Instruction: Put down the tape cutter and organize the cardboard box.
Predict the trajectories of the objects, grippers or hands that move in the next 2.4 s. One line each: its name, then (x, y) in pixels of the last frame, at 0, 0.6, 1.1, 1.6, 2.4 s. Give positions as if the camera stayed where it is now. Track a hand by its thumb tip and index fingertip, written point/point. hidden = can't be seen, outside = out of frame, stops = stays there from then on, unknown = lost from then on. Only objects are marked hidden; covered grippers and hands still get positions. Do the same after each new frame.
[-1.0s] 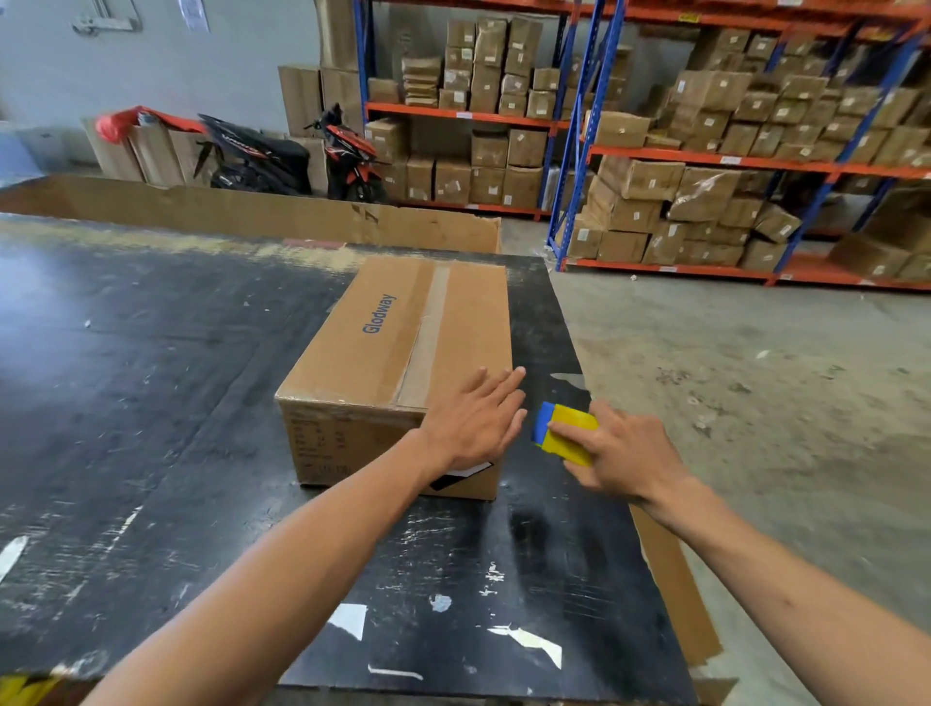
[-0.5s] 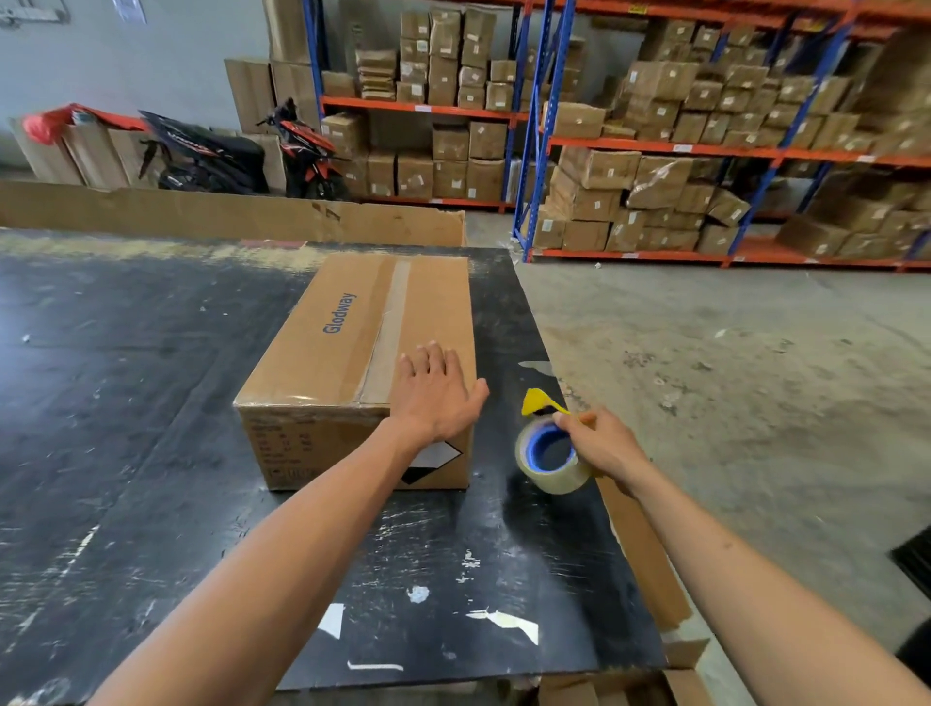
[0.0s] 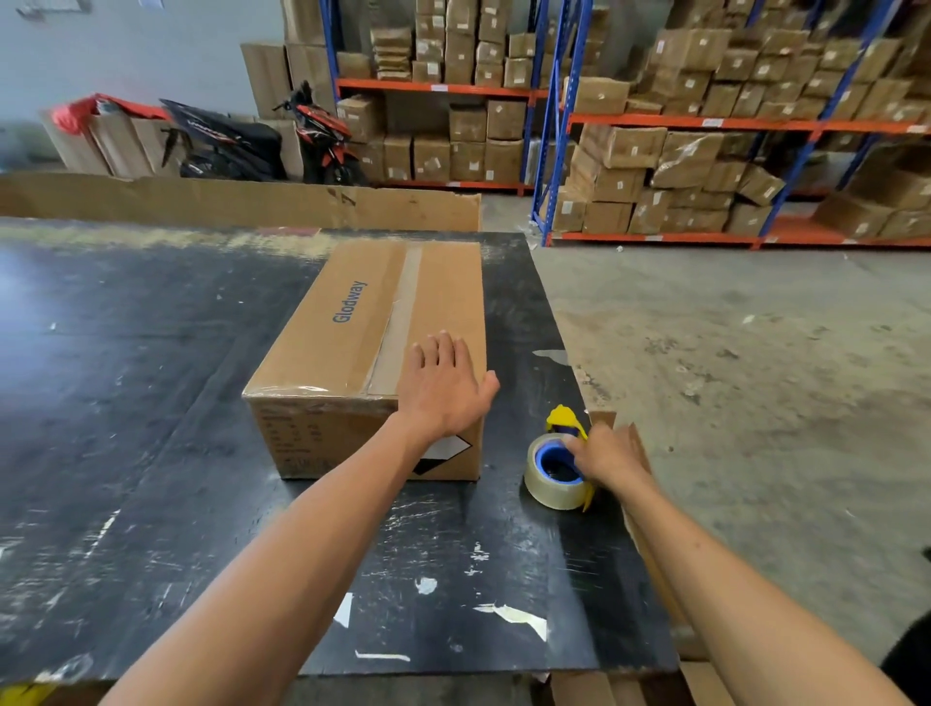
Glodway cardboard box: (378, 349) (361, 353) (350, 359) (362, 356) (345, 345)
left hand: (491, 369)/(453, 337) (442, 388)/(409, 350) (365, 384)/(330, 347) (342, 362)/(326, 333) (304, 355)/(314, 318)
right hand: (568, 431)/(594, 441) (444, 348)/(436, 329) (419, 344)/(424, 324) (428, 335)/(441, 320) (411, 358)/(438, 323)

